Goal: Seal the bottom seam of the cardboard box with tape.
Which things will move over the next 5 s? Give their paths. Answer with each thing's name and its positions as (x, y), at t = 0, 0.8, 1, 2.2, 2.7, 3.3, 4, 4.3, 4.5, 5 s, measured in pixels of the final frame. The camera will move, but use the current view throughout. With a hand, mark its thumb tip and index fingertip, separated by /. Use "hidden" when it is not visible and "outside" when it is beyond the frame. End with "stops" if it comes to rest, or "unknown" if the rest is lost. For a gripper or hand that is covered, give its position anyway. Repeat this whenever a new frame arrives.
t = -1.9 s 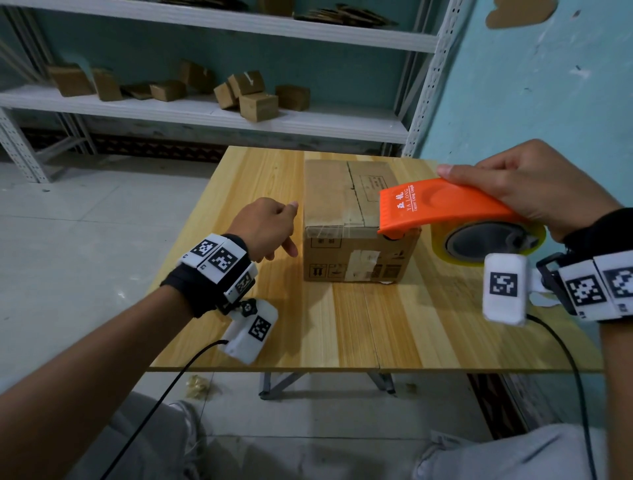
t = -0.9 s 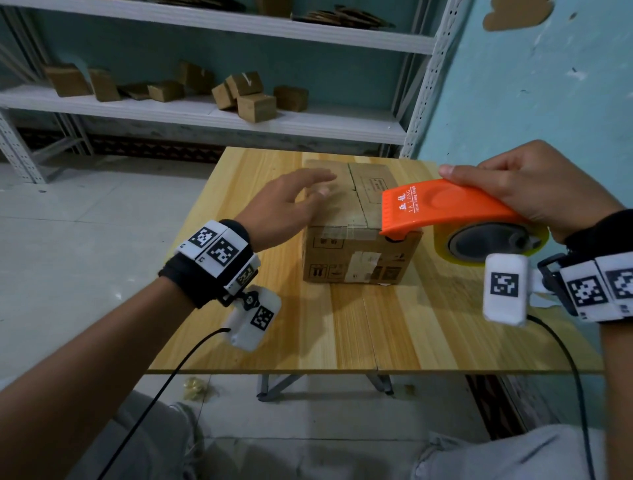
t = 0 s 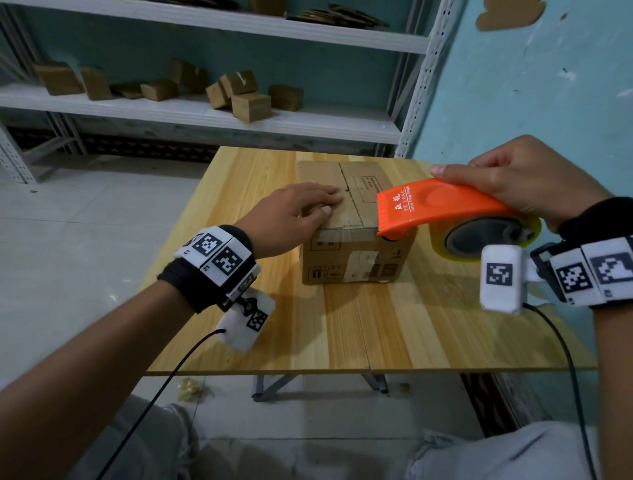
brown cardboard box: (351, 222) (342, 215) (342, 216) (338, 215) (340, 215) (338, 217) (334, 226) stops
orange tape dispenser with tape roll: (458, 215) (432, 209) (432, 210) (436, 204) (437, 205) (434, 207) (433, 215) (433, 221) (437, 222) (440, 221)
left hand: (329, 205)/(341, 191) (318, 194)/(333, 178) (347, 219)/(351, 188) (352, 254)/(345, 180) (336, 231)/(326, 179) (316, 197)/(330, 188) (329, 205)/(329, 197) (331, 216)/(327, 202) (321, 196)/(327, 194) (326, 216)/(328, 204)
right hand: (429, 167)/(466, 204) (399, 165)/(438, 199) (403, 164)/(441, 200) (405, 160)/(435, 192) (409, 156)/(440, 193) (407, 157)/(437, 191) (408, 163)/(430, 200) (408, 171)/(436, 208) (409, 171)/(438, 208) (414, 173)/(444, 210)

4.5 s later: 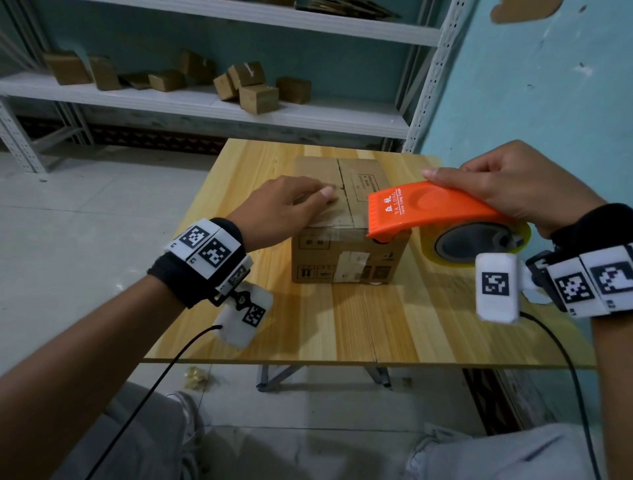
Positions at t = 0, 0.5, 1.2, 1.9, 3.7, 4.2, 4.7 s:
left hand: (332, 190)/(337, 188) (337, 210)/(338, 199) (350, 212)/(337, 201) (360, 206)/(356, 201) (350, 227)/(351, 198) (369, 227)/(363, 194) (340, 226)/(355, 192)
right hand: (423, 166)/(450, 204) (427, 168)/(455, 206) (422, 177)/(464, 209) (424, 174)/(455, 209) (409, 171)/(431, 209) (413, 171)/(432, 211) (416, 170)/(432, 209)

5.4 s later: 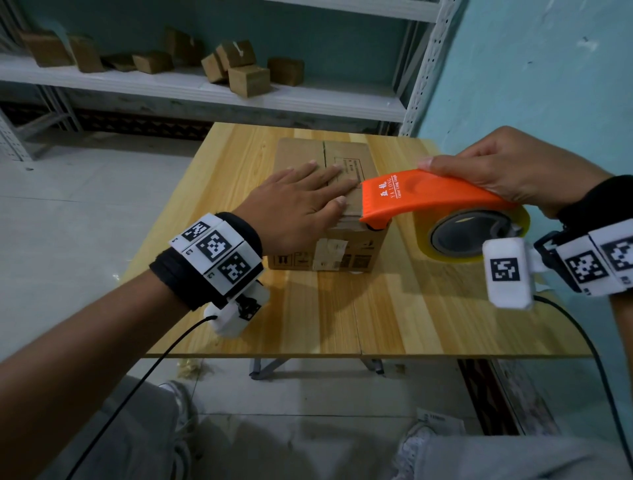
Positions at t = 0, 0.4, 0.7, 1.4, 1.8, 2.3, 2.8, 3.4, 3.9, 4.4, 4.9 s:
brown cardboard box: (326, 205) (326, 204) (325, 204) (326, 205) (327, 206) (323, 206) (322, 206) (320, 206) (312, 205) (285, 203) (282, 202)
orange tape dispenser with tape roll: (443, 208) (446, 210) (453, 212) (455, 213) (454, 214) (448, 214) (447, 214) (445, 214) (434, 212) (403, 208) (401, 211)
left hand: (343, 200)/(355, 174) (342, 199)/(352, 172) (344, 204)/(353, 177) (362, 195)/(369, 171) (368, 198)/(378, 177) (367, 202)/(377, 173) (373, 201)/(375, 176) (365, 211)/(376, 178) (359, 208)/(370, 172) (331, 203)/(345, 171) (332, 202)/(343, 170)
right hand: (419, 156)/(442, 198) (425, 161)/(449, 205) (431, 162)/(445, 204) (433, 158)/(445, 201) (434, 160)/(446, 201) (429, 159)/(437, 202) (428, 160)/(433, 200) (427, 163)/(434, 203) (417, 157)/(426, 201) (379, 153)/(393, 193) (380, 157)/(402, 201)

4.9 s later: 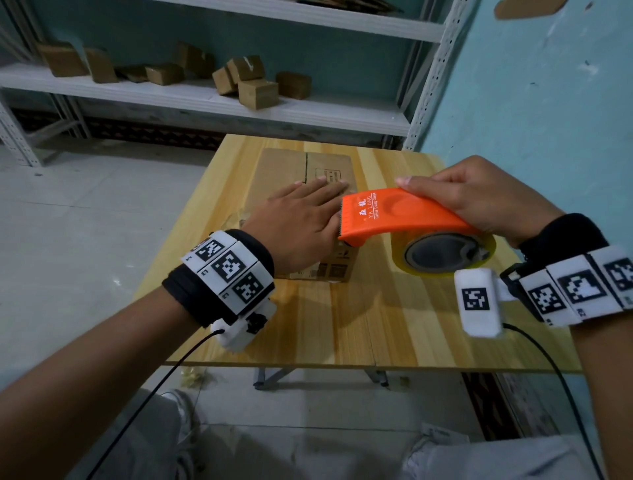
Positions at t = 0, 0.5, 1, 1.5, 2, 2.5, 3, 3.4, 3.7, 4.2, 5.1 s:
orange tape dispenser with tape roll: (416, 226) (417, 230) (417, 229) (418, 229) (417, 230) (419, 230) (433, 235) (440, 237) (447, 239) (455, 239) (453, 240)
right hand: (398, 175)/(416, 216) (401, 180)/(421, 225) (402, 181)/(420, 222) (400, 180)/(416, 220) (401, 190)/(411, 220) (404, 192)/(412, 221) (419, 196)/(425, 224) (425, 196)/(433, 229) (432, 197)/(439, 232) (441, 199)/(443, 228) (439, 199)/(442, 227)

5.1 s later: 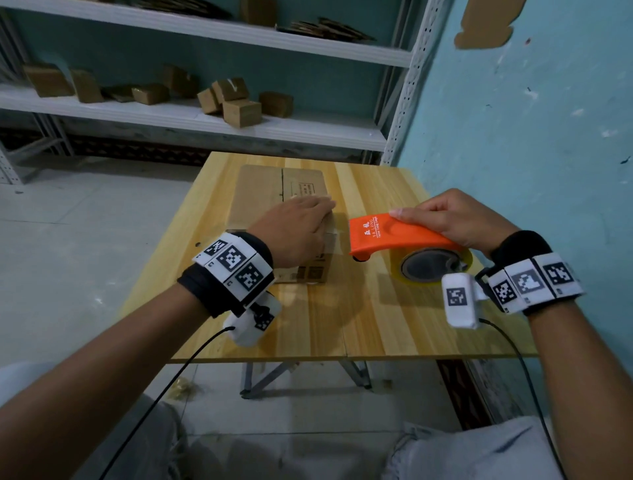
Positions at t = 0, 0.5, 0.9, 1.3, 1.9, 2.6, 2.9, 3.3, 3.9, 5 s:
orange tape dispenser with tape roll: (409, 242) (408, 246) (400, 246) (403, 246) (404, 246) (406, 246) (408, 246) (411, 245) (412, 246) (398, 235)
left hand: (328, 217)/(335, 196) (341, 220)/(328, 210) (330, 219)/(330, 197) stops
right hand: (394, 208)/(402, 232) (392, 213)/(401, 237) (383, 214)/(393, 239) (388, 214)/(395, 238) (392, 212)/(394, 236) (392, 210)/(397, 239) (393, 211)/(397, 239) (397, 211)/(401, 238) (395, 214)/(404, 238) (354, 212)/(395, 226)

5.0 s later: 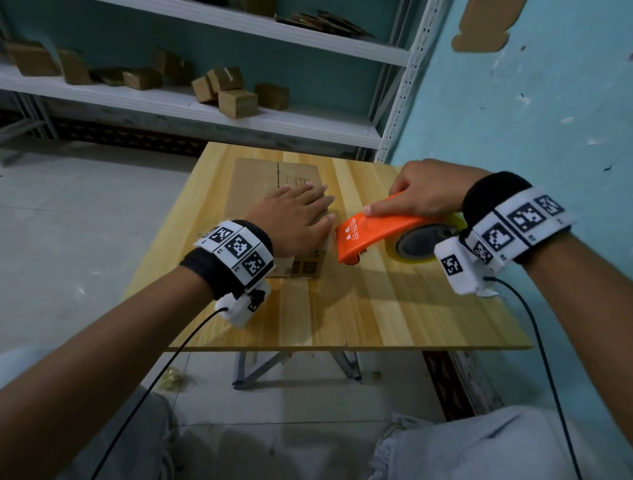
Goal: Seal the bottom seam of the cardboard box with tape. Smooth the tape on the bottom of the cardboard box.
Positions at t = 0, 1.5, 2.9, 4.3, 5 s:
brown cardboard box: (276, 218) (275, 218) (275, 216) (287, 218) (299, 223)
orange tape dispenser with tape roll: (400, 232) (396, 227) (403, 221) (379, 224) (379, 224)
left hand: (334, 217)/(334, 191) (335, 217)/(334, 192) (332, 211)/(332, 185) (295, 202)/(307, 190) (304, 199)/(313, 184)
right hand: (359, 208)/(396, 223) (353, 207)/(396, 214) (387, 186)/(409, 219) (327, 180)/(313, 174) (320, 204)/(313, 182)

